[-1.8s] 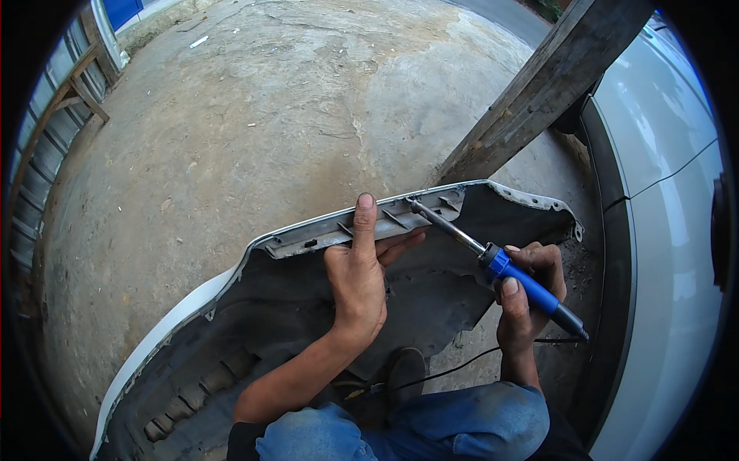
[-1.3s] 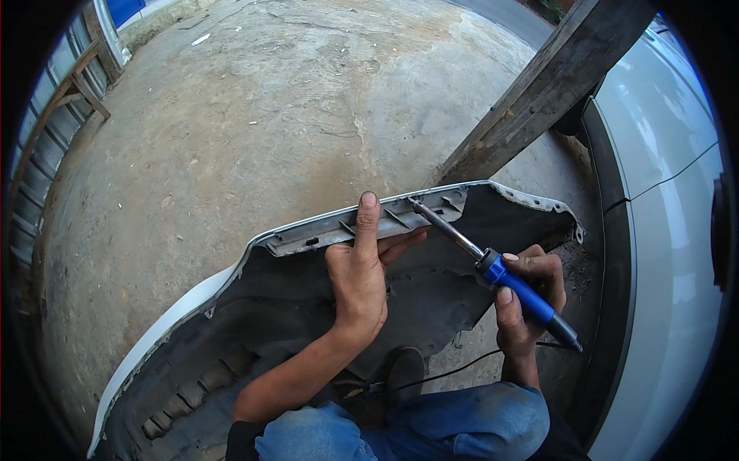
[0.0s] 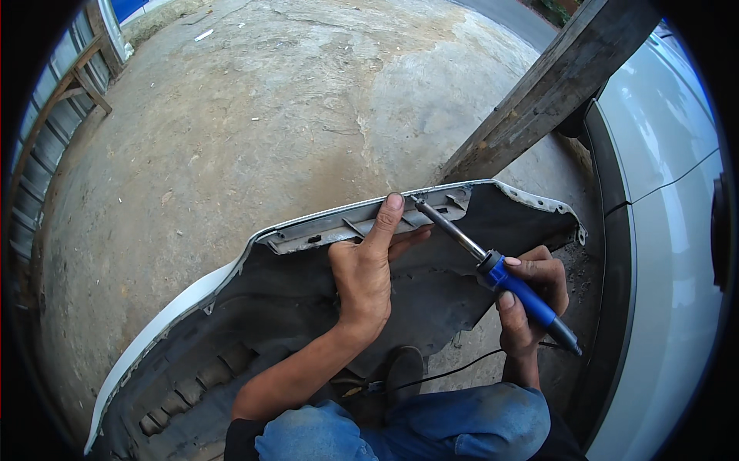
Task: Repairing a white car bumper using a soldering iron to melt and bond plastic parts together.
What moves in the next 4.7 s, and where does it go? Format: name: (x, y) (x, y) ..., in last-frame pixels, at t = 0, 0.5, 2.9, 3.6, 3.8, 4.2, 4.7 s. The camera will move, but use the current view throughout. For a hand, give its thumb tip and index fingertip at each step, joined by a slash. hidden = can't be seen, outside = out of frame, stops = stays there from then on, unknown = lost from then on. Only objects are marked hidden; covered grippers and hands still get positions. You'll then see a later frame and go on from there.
blue-handled soldering iron: (494, 270) (534, 201) (540, 226) (483, 301) (477, 294) (477, 289) (482, 288)
right hand: (501, 296)/(514, 265) (570, 213)/(545, 198) (598, 244)/(578, 222) (497, 380)/(502, 358) (489, 371)/(494, 348) (491, 362)/(497, 343) (501, 359)/(503, 339)

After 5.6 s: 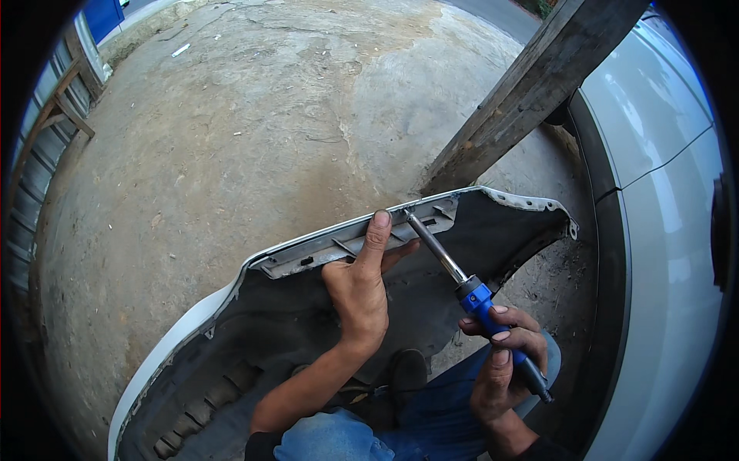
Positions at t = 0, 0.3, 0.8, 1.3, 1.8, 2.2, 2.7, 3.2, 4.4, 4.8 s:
left hand: (381, 216)/(395, 228) (380, 217)/(394, 228) (381, 216)/(395, 229) (375, 215)/(394, 229) (359, 213)/(398, 235) (365, 213)/(405, 227) (367, 212)/(405, 226) (368, 211)/(403, 231) (360, 212)/(404, 232) (356, 211)/(401, 235)
right hand: (499, 354)/(497, 337) (497, 354)/(496, 337) (497, 352)/(496, 338) (496, 349)/(494, 335) (499, 348)/(498, 333) (510, 346)/(508, 330) (513, 345)/(511, 327) (510, 345)/(508, 327) (503, 346)/(501, 333) (494, 349)/(496, 335)

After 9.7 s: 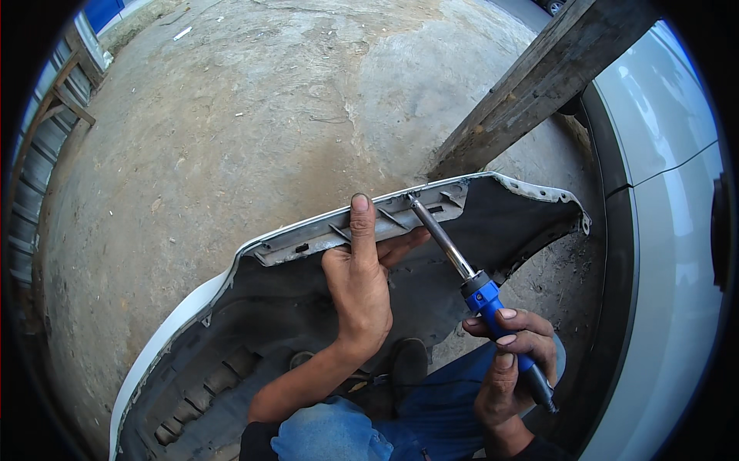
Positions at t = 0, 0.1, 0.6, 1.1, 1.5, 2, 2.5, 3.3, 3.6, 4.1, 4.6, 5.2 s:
right hand: (501, 355)/(502, 341) (502, 356)/(502, 341) (501, 355)/(501, 341) (505, 352)/(505, 337) (515, 345)/(513, 331) (520, 340)/(518, 324) (515, 344)/(514, 328) unknown

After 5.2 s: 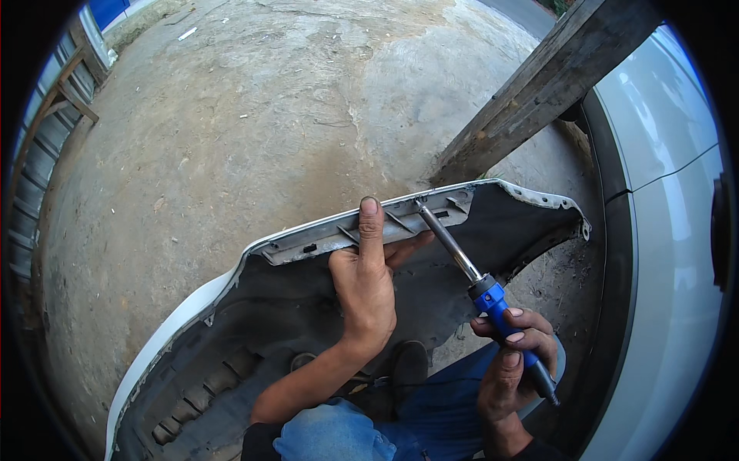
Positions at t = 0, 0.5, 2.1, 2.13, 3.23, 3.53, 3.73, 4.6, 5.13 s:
right hand: (511, 356)/(511, 335) (514, 348)/(514, 332) (525, 342)/(526, 315) (525, 342)/(526, 314) (518, 342)/(518, 322) (520, 342)/(519, 322) (518, 344)/(517, 324) (522, 340)/(522, 315) (523, 342)/(522, 317)

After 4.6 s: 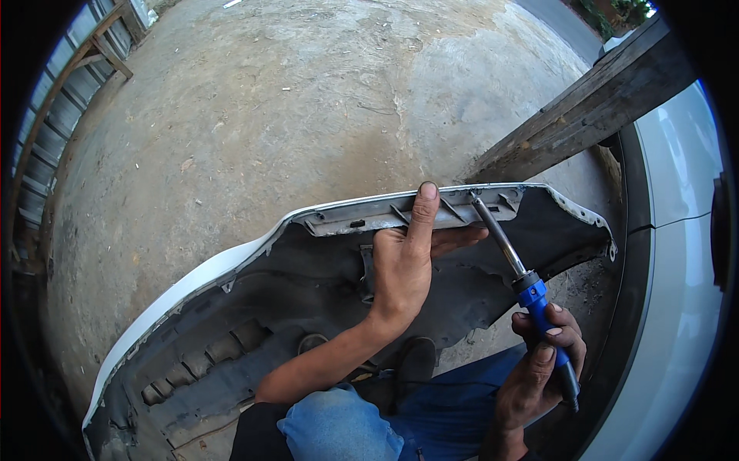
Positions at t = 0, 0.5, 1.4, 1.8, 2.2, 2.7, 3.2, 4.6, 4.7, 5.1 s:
blue-handled soldering iron: (528, 287) (529, 289) (525, 290) (526, 289) (525, 289) (525, 289) (527, 288) (553, 275) (554, 275) (548, 281)
white car bumper: (338, 288) (339, 290) (338, 288) (337, 288) (337, 289) (338, 287) (337, 290) (358, 286) stops
right hand: (548, 349)/(551, 326) (549, 351)/(550, 327) (543, 353)/(545, 334) (543, 350)/(544, 334) (541, 350)/(543, 334) (541, 351)/(543, 334) (546, 347)/(549, 328) (591, 330)/(588, 300) (594, 330)/(586, 297) (580, 343)/(588, 310)

